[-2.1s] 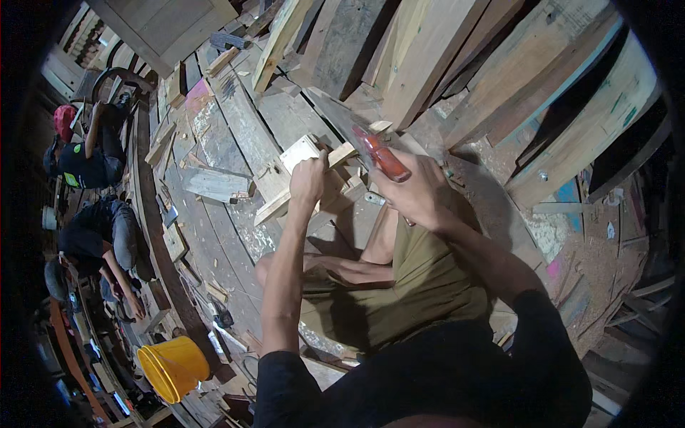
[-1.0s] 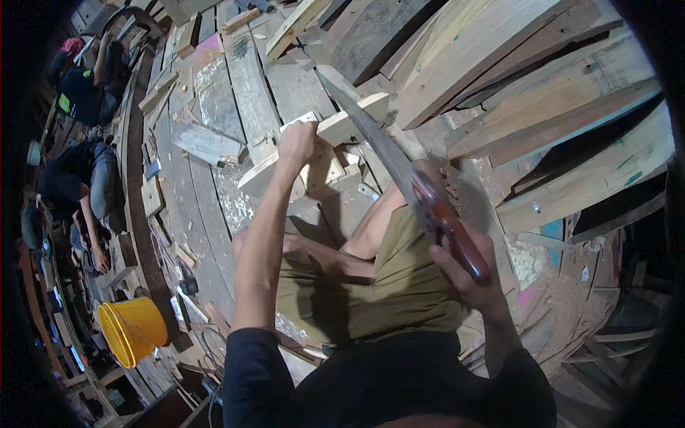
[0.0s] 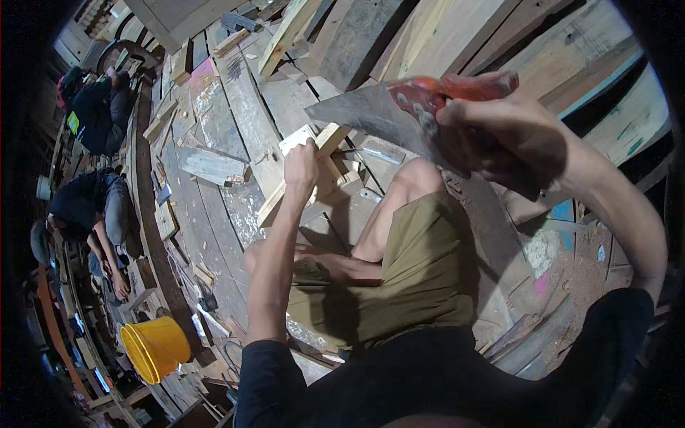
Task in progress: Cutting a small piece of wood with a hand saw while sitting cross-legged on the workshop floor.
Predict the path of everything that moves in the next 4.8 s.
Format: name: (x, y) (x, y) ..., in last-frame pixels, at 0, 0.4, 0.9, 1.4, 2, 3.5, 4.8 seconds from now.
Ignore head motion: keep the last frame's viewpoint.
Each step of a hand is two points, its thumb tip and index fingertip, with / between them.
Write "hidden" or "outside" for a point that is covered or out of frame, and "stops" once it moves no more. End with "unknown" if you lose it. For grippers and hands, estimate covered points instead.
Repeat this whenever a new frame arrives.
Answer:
hand saw with red-brown handle: (387, 116) (383, 121) (361, 130) (367, 149) (388, 156) (415, 168) (444, 190)
short pale wooden plank: (306, 169) (304, 171) (318, 169) (321, 161) (316, 158) (314, 154) (326, 163)
left hand: (311, 154)/(309, 149) (316, 156)/(312, 150) (324, 163)/(323, 152) (321, 159)/(320, 154) (321, 153)/(317, 146) (311, 144)/(310, 143) (327, 158)/(325, 151)
right hand: (443, 119)/(425, 110) (446, 114)/(444, 126) (410, 151)/(411, 156) (416, 217)/(423, 208) (469, 210)/(463, 197) (515, 262)/(511, 247) (533, 310)/(540, 298)

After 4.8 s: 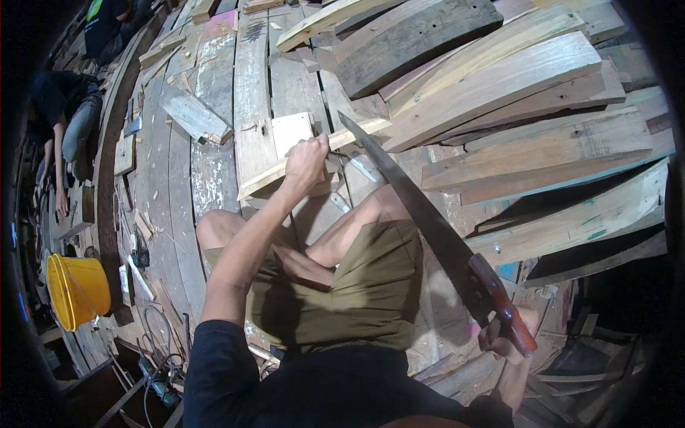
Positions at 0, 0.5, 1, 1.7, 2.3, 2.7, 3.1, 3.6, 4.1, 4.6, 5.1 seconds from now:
hand saw with red-brown handle: (428, 219) (432, 215) (384, 191) (371, 183) (367, 210) (387, 206) (388, 184) (363, 175) (365, 171) (387, 163) (375, 176)
short pale wooden plank: (312, 156) (312, 152) (314, 158) (306, 159) (310, 158) (307, 157) (299, 146) (295, 144) (295, 146) (301, 149) (306, 159)
left hand: (316, 151)/(316, 144) (313, 152)/(314, 144) (315, 161)/(319, 147) (303, 166)/(309, 145) (295, 169)/(307, 145) (297, 165)/(308, 144) (309, 155)/(296, 139) (310, 151)/(299, 132) (303, 142)/(299, 133) (299, 148)/(302, 140) (306, 157)/(306, 151)
right hand: (484, 343)/(491, 334) (506, 320)/(508, 321) (423, 277)/(419, 274) (401, 254)/(397, 259) (385, 307)/(387, 309) (405, 320)/(396, 311) (396, 305)/(399, 301) (384, 271)/(386, 275) (388, 265)/(386, 259) (428, 228)/(428, 232) (404, 269)/(415, 272)

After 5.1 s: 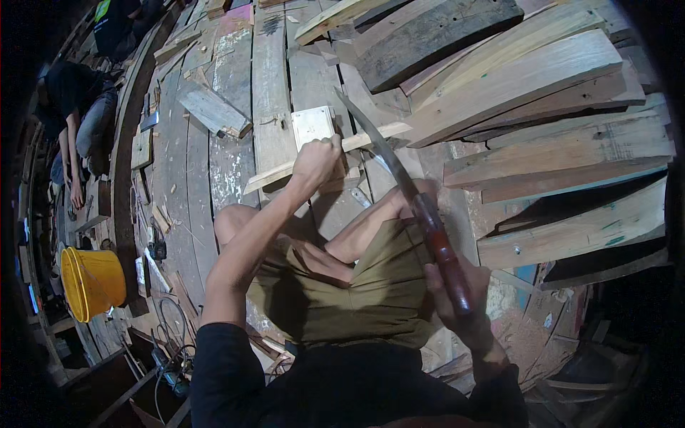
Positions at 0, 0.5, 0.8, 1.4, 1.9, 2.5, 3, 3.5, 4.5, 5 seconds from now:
hand saw with red-brown handle: (398, 173) (393, 166) (390, 165) (403, 170) (414, 163) (391, 130) (375, 114) (368, 111) (413, 187) (397, 124)
short pale wooden plank: (326, 153) (321, 143) (323, 137) (324, 138) (324, 139) (325, 143) (325, 142) (323, 141) (331, 133) (327, 143)
left hand: (327, 152)/(327, 145) (323, 138)/(323, 133) (332, 139)/(321, 128) (329, 133)/(323, 126) (326, 135)/(328, 124) (327, 142)/(330, 134) (325, 138)/(331, 129) (323, 139)/(331, 130) (341, 131)/(334, 123) (330, 142)/(337, 129)
right hand: (424, 270)/(436, 273) (414, 262)/(428, 266) (404, 261)/(413, 268) (420, 274)/(438, 277) (448, 275)/(450, 278) (406, 208)/(407, 210) (394, 179)/(396, 187) (392, 165)/(394, 166) (436, 290)/(439, 290) (425, 211)/(430, 172)

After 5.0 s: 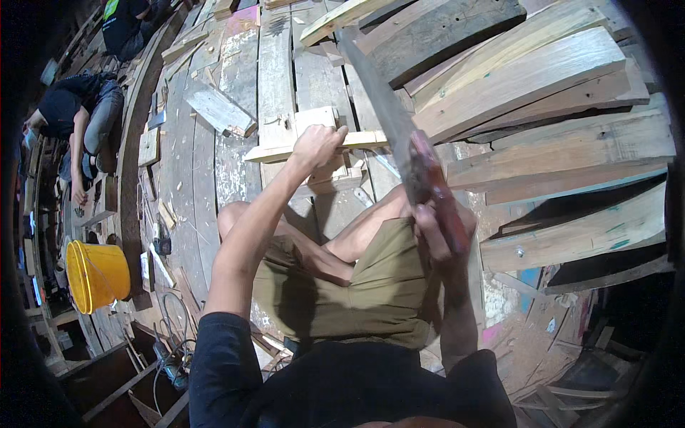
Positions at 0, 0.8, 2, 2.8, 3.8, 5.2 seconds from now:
hand saw with red-brown handle: (394, 123) (386, 117) (368, 109) (402, 181) (398, 190) (425, 215)
short pale wooden plank: (330, 143) (327, 142) (332, 142) (326, 127) stops
left hand: (333, 142)/(340, 129) (328, 139)/(334, 129) (336, 140)/(340, 128) (343, 127)/(326, 117) (341, 130)/(325, 118) (329, 121)/(323, 115)
right hand: (422, 210)/(427, 170) (414, 149)/(418, 156) (383, 155)/(391, 161) (419, 292)/(427, 291) (412, 308)/(414, 303) (460, 331)/(469, 325)

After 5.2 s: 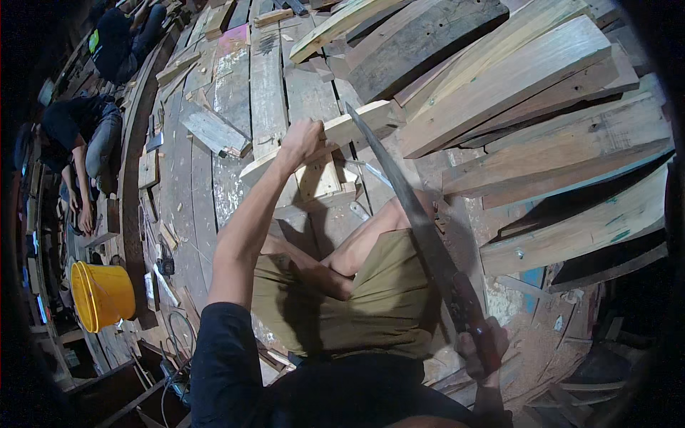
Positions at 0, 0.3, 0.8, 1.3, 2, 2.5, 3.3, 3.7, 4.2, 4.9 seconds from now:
hand saw with red-brown handle: (420, 225) (416, 224) (416, 225) (402, 172) (394, 172) (361, 157) (334, 156) (328, 157) stops
short pale wooden plank: (318, 141) (318, 142) (319, 141) (335, 153) (316, 153) (310, 158) stops
left hand: (322, 137)/(315, 132) (319, 135)/(314, 131) (333, 145)/(314, 135) (343, 153)/(337, 144) (329, 154)/(313, 146) (311, 161)/(301, 146) (325, 215)/(322, 213) (331, 244)/(327, 237) (331, 245)/(327, 238) (326, 248)/(324, 242)
right hand: (461, 337)/(470, 331) (454, 344)/(465, 337) (452, 346)/(460, 332) (428, 272)/(437, 249) (442, 251)/(433, 243) (367, 226)/(374, 214) (333, 243)/(345, 233) (344, 246)/(337, 232) stops

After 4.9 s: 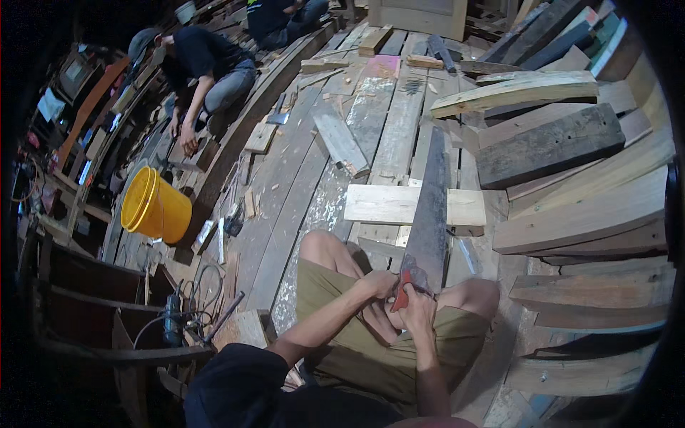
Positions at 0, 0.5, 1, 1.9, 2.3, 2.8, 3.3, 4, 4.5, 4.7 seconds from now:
left hand: (388, 294)/(388, 288) (388, 293)/(386, 287) (389, 292)/(388, 289) (392, 281)/(393, 275) (396, 292)/(400, 287) (391, 285)/(398, 280) (383, 287)/(391, 283) (385, 289)/(391, 285) (387, 246)/(388, 243) (409, 267)/(415, 254)
right hand: (403, 304)/(406, 290) (404, 303)/(405, 292) (405, 302)/(405, 289) (400, 306)/(406, 288) (402, 313)/(420, 289) (482, 255)/(491, 241) (444, 253)/(490, 237) (448, 256)/(480, 237) (446, 254)/(470, 239) (444, 254)/(460, 240)

